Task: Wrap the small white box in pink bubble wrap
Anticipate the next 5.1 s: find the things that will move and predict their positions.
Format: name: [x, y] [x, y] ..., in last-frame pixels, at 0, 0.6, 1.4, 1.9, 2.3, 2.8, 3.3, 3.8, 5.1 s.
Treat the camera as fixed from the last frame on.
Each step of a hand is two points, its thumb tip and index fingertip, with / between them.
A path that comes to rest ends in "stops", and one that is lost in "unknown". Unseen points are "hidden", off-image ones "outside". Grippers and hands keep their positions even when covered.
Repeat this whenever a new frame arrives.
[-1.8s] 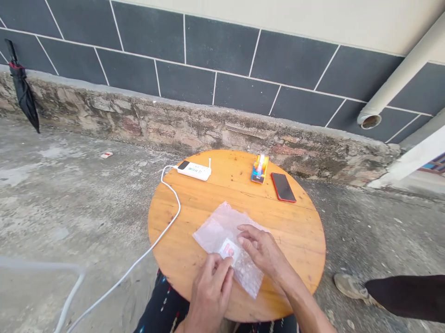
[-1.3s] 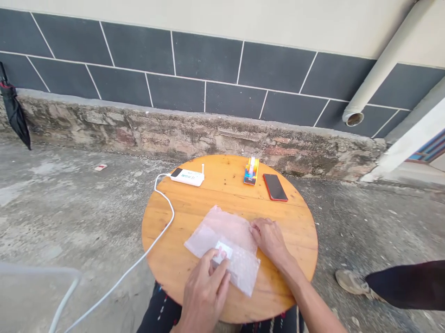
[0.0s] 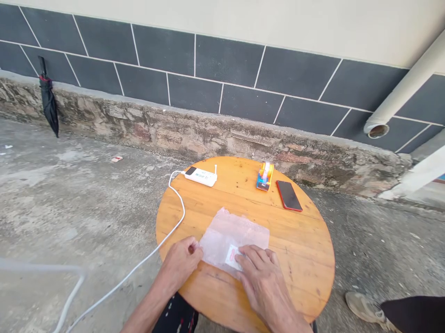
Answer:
pink bubble wrap sheet: [233, 242] [234, 240] [247, 240] [247, 239] [249, 251] [247, 246] [246, 246] [244, 243] [241, 239]
left hand: [202, 247]/[199, 256] [215, 243]/[209, 254] [230, 259]/[234, 261] [232, 268]/[241, 271] [236, 267]/[242, 273] [236, 271]/[246, 271] [234, 270]/[243, 275] [236, 267]/[244, 274] [237, 273]/[244, 282]
right hand: [245, 269]/[235, 260] [245, 270]/[233, 257] [246, 269]/[236, 253] [249, 273]/[244, 247] [272, 282]/[267, 268] [265, 270]/[264, 277] [263, 273]/[264, 286] [256, 262]/[263, 272] [245, 261]/[242, 266]

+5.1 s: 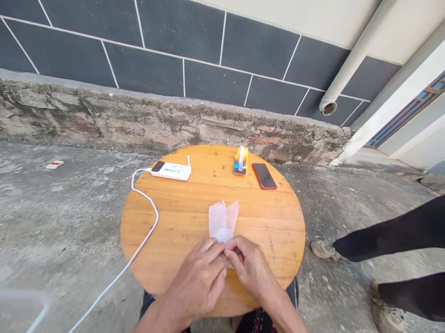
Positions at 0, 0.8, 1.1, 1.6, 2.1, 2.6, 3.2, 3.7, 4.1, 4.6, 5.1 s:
left hand: [221, 266]/[229, 272] [221, 259]/[228, 265] [213, 264]/[226, 268] [220, 255]/[220, 258] [221, 255]/[220, 260] [218, 256]/[222, 250] [220, 256]/[229, 238] [220, 254]/[229, 245] [220, 255]/[230, 247] [218, 254]/[230, 246] [221, 252]/[231, 251]
right hand: [229, 250]/[226, 256] [232, 260]/[225, 238] [229, 262]/[222, 240] [234, 265]/[228, 234] [242, 224]/[231, 219] [253, 236]/[247, 240] [242, 238]/[235, 242] [241, 239]/[232, 242] [230, 233]/[231, 242] [227, 229]/[226, 237] [236, 217]/[228, 220]

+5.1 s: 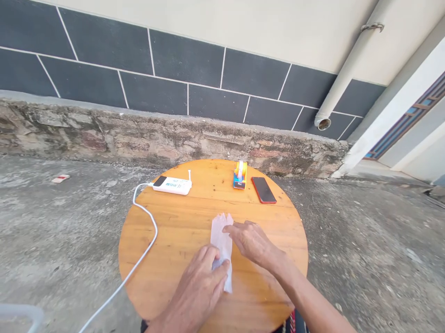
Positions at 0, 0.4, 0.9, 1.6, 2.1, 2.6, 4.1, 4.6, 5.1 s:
left hand: [219, 272]/[229, 270] [221, 272]/[231, 275] [221, 272]/[233, 270] [221, 273]/[236, 265] [221, 273]/[237, 266] [222, 271]/[234, 270] [203, 280]/[218, 261] [208, 284]/[224, 263] [209, 280]/[228, 254]
right hand: [235, 234]/[227, 236] [235, 234]/[230, 240] [221, 235]/[217, 241] [232, 280]/[230, 249] [229, 294]/[227, 253] [229, 282]/[220, 259] [227, 281]/[219, 262] [223, 281]/[219, 261] [223, 274]/[220, 261]

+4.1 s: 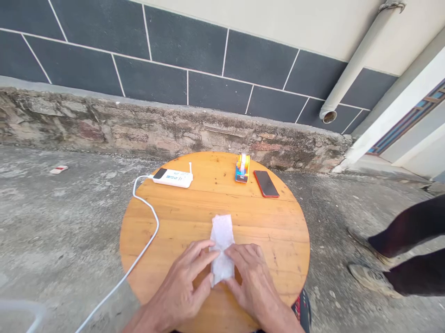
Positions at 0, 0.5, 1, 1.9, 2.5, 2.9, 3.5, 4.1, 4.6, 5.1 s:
pink bubble wrap sheet: [222, 248] [222, 243] [221, 244] [221, 245] [222, 236] [222, 231] [221, 237] stops
small white box: [222, 265] [224, 263] [222, 260] [222, 253] [223, 238] [222, 229] [221, 237] [224, 234] [224, 238] [223, 238]
left hand: [206, 273]/[221, 255] [211, 277]/[227, 257] [213, 274]/[232, 248] [217, 250]/[229, 251] [222, 232]/[224, 241] [217, 232]/[222, 222] [219, 228]/[223, 229] [219, 227]/[223, 220] [221, 234]/[223, 226] [221, 236]/[223, 227]
right hand: [230, 274]/[222, 255] [226, 273]/[222, 254] [226, 267]/[223, 254] [229, 266]/[219, 246] [223, 254]/[218, 239] [223, 241]/[221, 233] [223, 236]/[221, 232] [226, 240]/[225, 237] [236, 222]/[235, 226] [232, 214]/[226, 212]

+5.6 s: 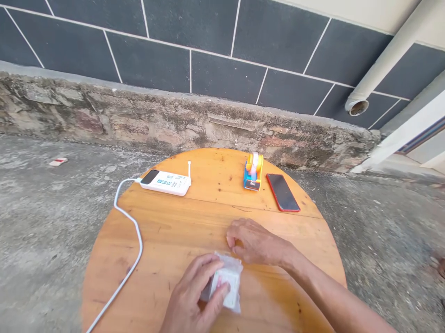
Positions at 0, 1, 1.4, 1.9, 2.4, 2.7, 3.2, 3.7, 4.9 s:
small white box: [225, 285] [225, 285] [226, 285] [226, 284] [225, 283] [226, 281] [224, 284] [216, 276] [225, 279]
piece of clear tape: [230, 244] [228, 239] [228, 254] [226, 256] [230, 257] [226, 259] hidden hidden hidden
left hand: [220, 283]/[225, 267] [221, 282]/[227, 267] [222, 281]/[227, 263] [220, 281]/[227, 258] [221, 280]/[230, 271] [222, 278]/[227, 269] [221, 278]/[224, 268] [223, 283]/[224, 254] [224, 292]/[229, 260]
right hand: [240, 246]/[234, 251] [232, 242]/[225, 235] [233, 253]/[229, 254] [232, 255]/[226, 256] [234, 250]/[228, 249] [234, 254]/[226, 258] [230, 260]/[221, 269] [245, 286]/[218, 269] [249, 305]/[243, 257]

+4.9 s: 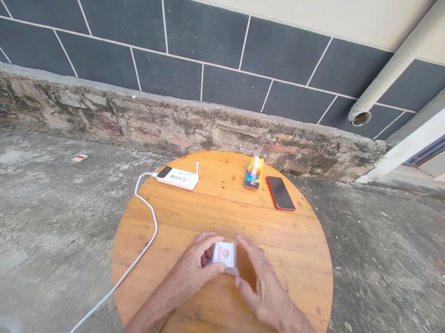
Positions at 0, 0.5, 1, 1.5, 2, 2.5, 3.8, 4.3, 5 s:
pink bubble wrap sheet: [225, 256] [225, 254] [231, 250] [229, 248] [229, 250] [230, 251] stops
small white box: [224, 254] [225, 252] [232, 248] [231, 247] [231, 249] stops
left hand: [223, 264]/[228, 241] [219, 264]/[224, 233] [222, 259]/[231, 231] [223, 262]/[230, 229] [223, 261]/[233, 234] [221, 265]/[227, 225] stops
right hand: [243, 278]/[240, 239] [235, 268]/[236, 236] [238, 263]/[242, 233] [238, 260]/[242, 228] [234, 259]/[234, 232] [237, 274]/[248, 229] [236, 266]/[238, 230] [255, 267]/[254, 239] [255, 252]/[249, 241]

